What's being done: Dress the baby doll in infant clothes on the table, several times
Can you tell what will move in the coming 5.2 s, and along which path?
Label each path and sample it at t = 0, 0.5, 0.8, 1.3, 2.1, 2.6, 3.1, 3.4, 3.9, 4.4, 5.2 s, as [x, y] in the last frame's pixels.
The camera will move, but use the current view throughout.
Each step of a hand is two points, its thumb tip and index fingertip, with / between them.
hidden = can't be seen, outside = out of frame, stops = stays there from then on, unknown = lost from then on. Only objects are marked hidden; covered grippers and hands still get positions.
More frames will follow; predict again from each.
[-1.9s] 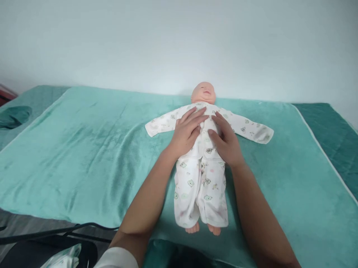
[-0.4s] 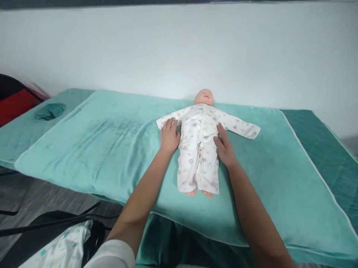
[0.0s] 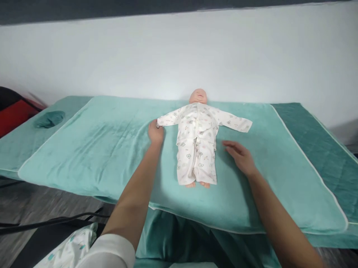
white baby garment with teal prints: [70, 248] [70, 248] [70, 248] [70, 248] [70, 248] [70, 248] [70, 248] [70, 248] [70, 248] [70, 248] [75, 255]
right hand: [228, 146]/[225, 142] [242, 127]/[245, 124] [245, 124]/[246, 121] [253, 119]/[255, 117] [205, 162]/[201, 160] [193, 179]/[192, 179] [193, 190]/[196, 189] [207, 185]/[209, 182] [213, 190]/[215, 192] [222, 144]/[225, 137] [227, 144]/[228, 131]

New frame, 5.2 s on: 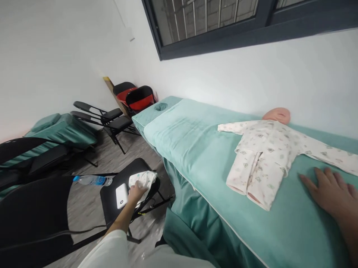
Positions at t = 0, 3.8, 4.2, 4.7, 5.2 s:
white baby garment with teal prints: [143, 182] outside stops
left hand: [147, 187]/[140, 183] [271, 120]/[276, 121] stops
right hand: [300, 177]/[309, 164] [288, 125]/[289, 119] [278, 126]/[274, 119] [278, 126]/[274, 121] [277, 127]/[277, 119]

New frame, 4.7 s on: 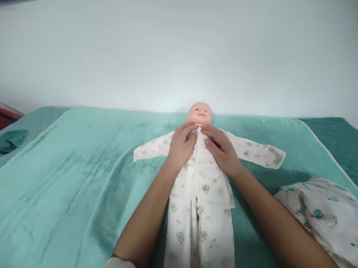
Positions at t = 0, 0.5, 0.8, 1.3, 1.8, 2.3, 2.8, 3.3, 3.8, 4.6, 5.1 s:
left hand: [194, 132]/[201, 128] [194, 132]/[204, 128] [194, 135]/[206, 131] [197, 133]/[206, 126] [196, 137]/[199, 131] [198, 149]/[202, 143] [200, 149]/[205, 143] [200, 151]/[208, 147] [199, 148]/[204, 144] [200, 166]/[198, 168] [198, 168]/[195, 168]
right hand: [206, 141]/[200, 133] [206, 140]/[202, 127] [206, 140]/[202, 127] [207, 140]/[204, 133] [209, 144]/[206, 139] [207, 154]/[203, 149] [207, 150]/[201, 147] [208, 152]/[201, 142] [207, 153]/[203, 149] [200, 168]/[201, 147] [200, 168]/[202, 140]

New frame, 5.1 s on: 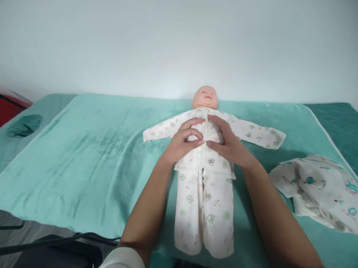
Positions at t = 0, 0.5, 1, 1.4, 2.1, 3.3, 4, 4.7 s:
white printed button-up baby shirt: [205, 140] [205, 140] [204, 140] [205, 140] [207, 141] [234, 155] [176, 144] [177, 142]
left hand: [204, 142]/[202, 143] [205, 145]/[201, 146] [204, 144]/[200, 145] [205, 143]/[199, 144] [207, 144]/[210, 139] [184, 121]/[185, 115] [169, 121]/[171, 117] [166, 122]/[169, 125]
right hand: [206, 142]/[208, 118] [206, 145]/[208, 118] [206, 144]/[209, 118] [205, 144]/[209, 118] [212, 132]/[210, 119] [228, 122]/[220, 113] [208, 116]/[202, 110] [181, 128]/[181, 117]

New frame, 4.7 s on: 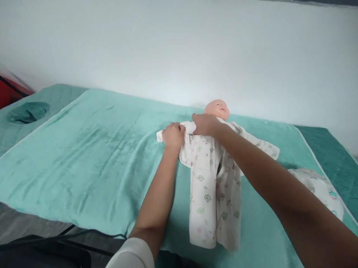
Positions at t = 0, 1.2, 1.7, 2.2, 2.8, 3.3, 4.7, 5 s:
baby doll: [215, 151] [221, 154] [215, 153] [211, 151] [206, 147] [206, 145] [212, 154] [210, 155]
white printed button-up baby shirt: [186, 145] [191, 152] [187, 151] [244, 157] [240, 157] [241, 155] [257, 158] [257, 158]
left hand: [179, 126]/[181, 129] [182, 133]/[184, 120] [177, 132]/[179, 127] [189, 134]/[195, 123] [242, 139]/[241, 138] [236, 136]/[238, 133] [193, 135]/[191, 128] [196, 137]/[192, 129]
right hand: [193, 133]/[193, 124] [194, 131]/[191, 125] [204, 124]/[198, 119] [245, 144]/[243, 131] [249, 137]/[246, 135] [254, 139]/[250, 137] [227, 143]/[223, 135] [212, 133]/[212, 126]

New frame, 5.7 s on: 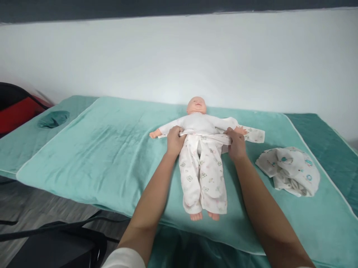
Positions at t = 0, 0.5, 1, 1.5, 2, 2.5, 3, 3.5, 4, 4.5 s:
white printed baby pants: [202, 171] [201, 169] [203, 173] [202, 166] [202, 167] [202, 171] [202, 173] [203, 176] [200, 179] [210, 206]
left hand: [181, 135]/[181, 135] [181, 135]/[181, 134] [187, 153]/[184, 150] [190, 137]/[185, 138] [190, 148]/[185, 154] [191, 152]/[186, 155] [190, 151]/[186, 154] [196, 175]/[188, 170] [193, 172]/[188, 171] [205, 212]/[193, 203]
right hand: [225, 128]/[226, 138] [208, 150]/[216, 150] [213, 146]/[215, 144] [214, 143]/[217, 140] [215, 143]/[217, 142] [216, 152]/[219, 155] [207, 164]/[212, 156] [210, 165]/[215, 166] [206, 197]/[209, 182] [219, 209]/[223, 200]

